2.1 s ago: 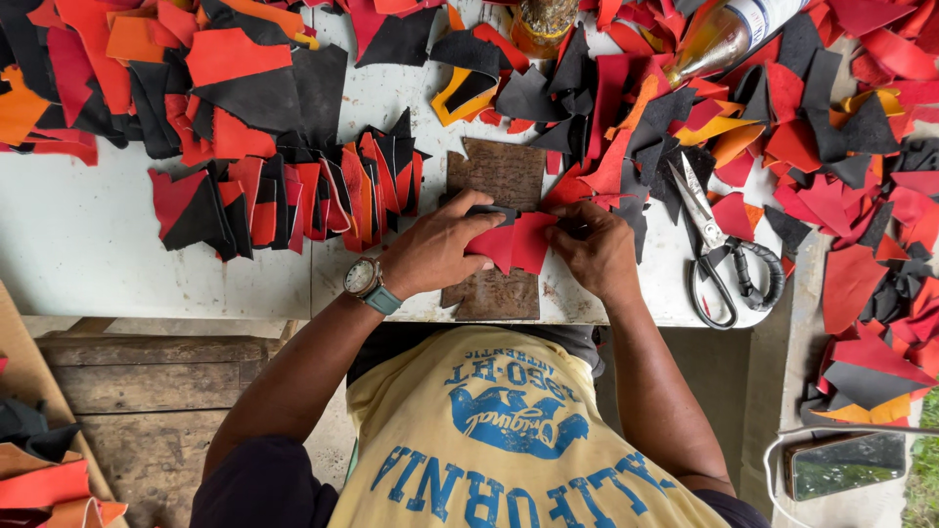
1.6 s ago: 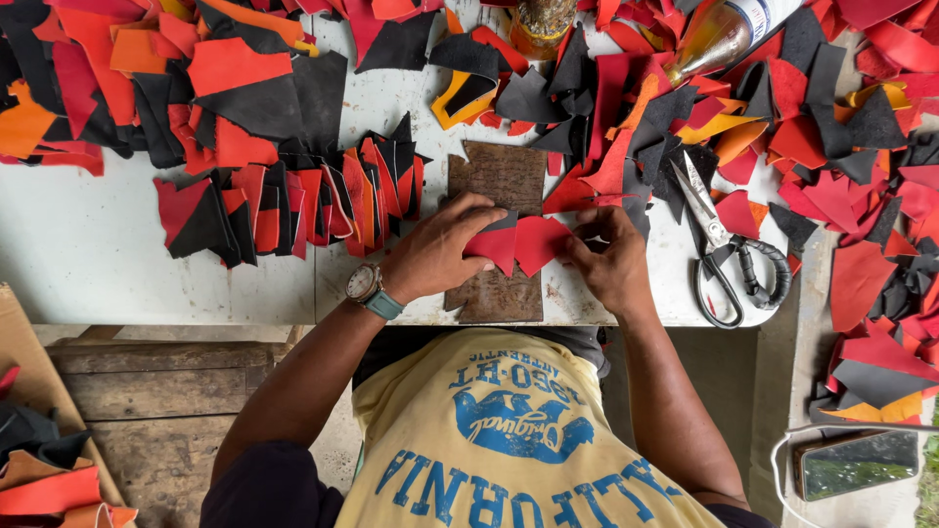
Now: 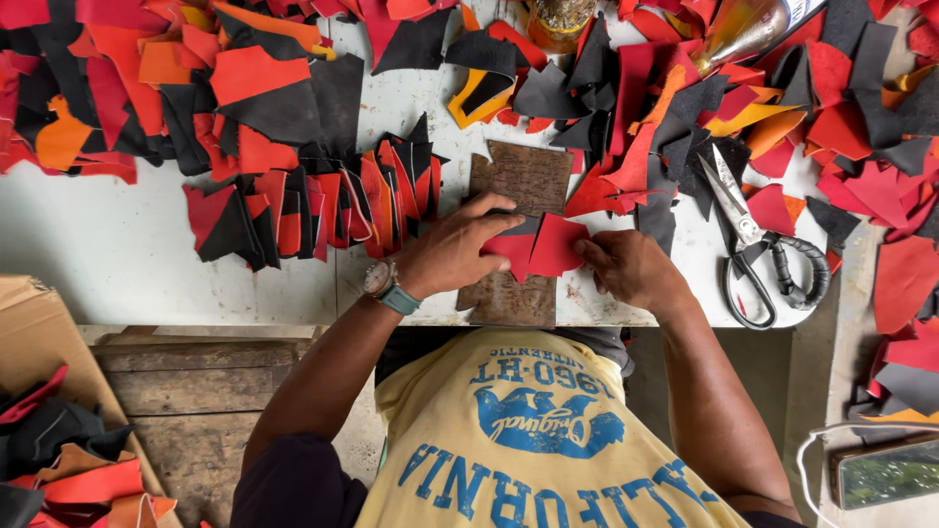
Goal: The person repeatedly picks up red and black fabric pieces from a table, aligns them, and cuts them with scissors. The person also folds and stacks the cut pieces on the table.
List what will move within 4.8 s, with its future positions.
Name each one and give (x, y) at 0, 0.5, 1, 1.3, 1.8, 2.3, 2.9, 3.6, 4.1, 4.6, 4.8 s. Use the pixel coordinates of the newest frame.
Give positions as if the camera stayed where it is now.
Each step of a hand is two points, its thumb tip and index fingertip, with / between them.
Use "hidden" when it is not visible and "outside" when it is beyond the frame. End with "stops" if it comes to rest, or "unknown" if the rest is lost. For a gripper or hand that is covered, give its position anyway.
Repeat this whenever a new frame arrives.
black and red joined fabric piece: (512, 245) (513, 235) (512, 221) (516, 218) (517, 217) (508, 216) (501, 215) (510, 217) stops
left hand: (505, 266)/(520, 220) (515, 282)/(517, 239) (512, 267)/(522, 236) (508, 260)/(525, 234) (511, 260)/(526, 231) (518, 265)/(525, 232) (524, 275)/(529, 223) (523, 273)/(529, 222) (510, 256)/(531, 222) (524, 252)/(533, 227) (515, 254)/(531, 230)
right hand: (579, 243)/(589, 268) (571, 244)/(594, 265) (556, 276)/(585, 220) (571, 272)/(594, 212) (579, 267)/(597, 208) (561, 275)/(584, 208) (558, 265)/(577, 211) (568, 269)/(588, 216) (609, 259)/(613, 205) (604, 254)/(609, 222) (639, 249)/(643, 231)

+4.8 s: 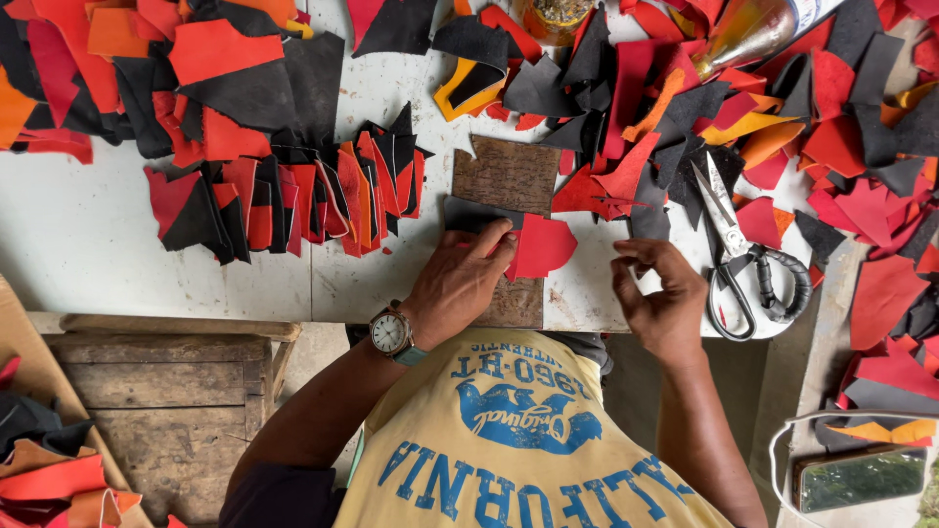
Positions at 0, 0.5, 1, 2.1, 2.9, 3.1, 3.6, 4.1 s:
red fabric piece: (546, 245) (546, 245) (546, 245) (542, 251) (536, 254) (537, 252) (536, 251) (530, 260)
left hand: (491, 264)/(508, 240) (479, 271)/(494, 244) (495, 278)/(513, 238) (498, 265)/(502, 250) (489, 267)/(491, 247) (486, 263)/(486, 246) (499, 258)/(491, 253) (557, 249)/(552, 246)
right hand: (618, 266)/(623, 248) (617, 314)/(617, 300) (616, 302)/(613, 291) (605, 309)/(609, 297) (501, 289)/(555, 215) (498, 284)/(554, 207) (692, 259)/(717, 236) (727, 320)/(775, 294)

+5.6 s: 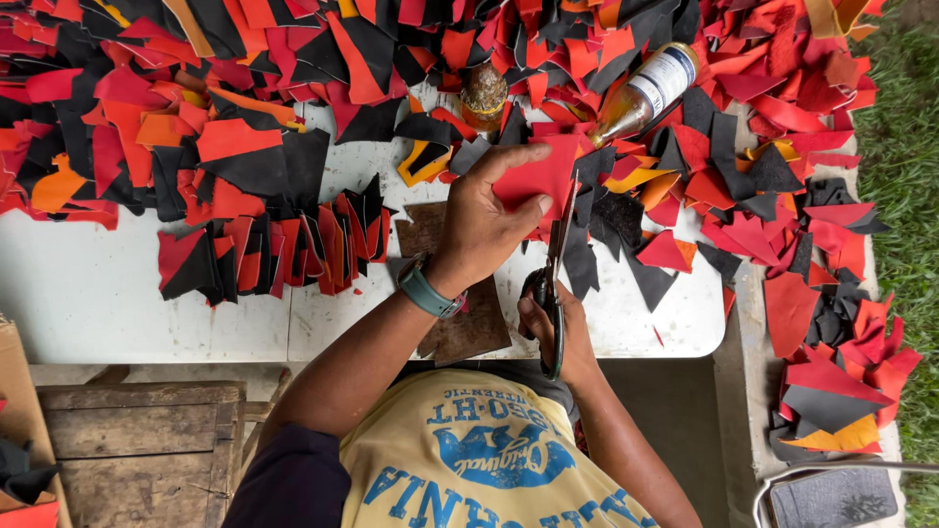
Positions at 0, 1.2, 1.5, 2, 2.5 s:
red fabric piece: (538, 175) (546, 224) (540, 229) (491, 281) (471, 258)
black-handled scissors: (553, 267) (560, 277) (558, 285) (647, 290) (629, 287)
left hand: (544, 201)/(543, 151) (553, 248)/(557, 203) (552, 253)/(553, 208) (482, 293)/(510, 268) (438, 289)/(431, 259)
right hand: (520, 299)/(527, 308) (531, 301)/(534, 305) (529, 304)/(532, 324) (636, 330)/(672, 317) (485, 283)/(478, 260)

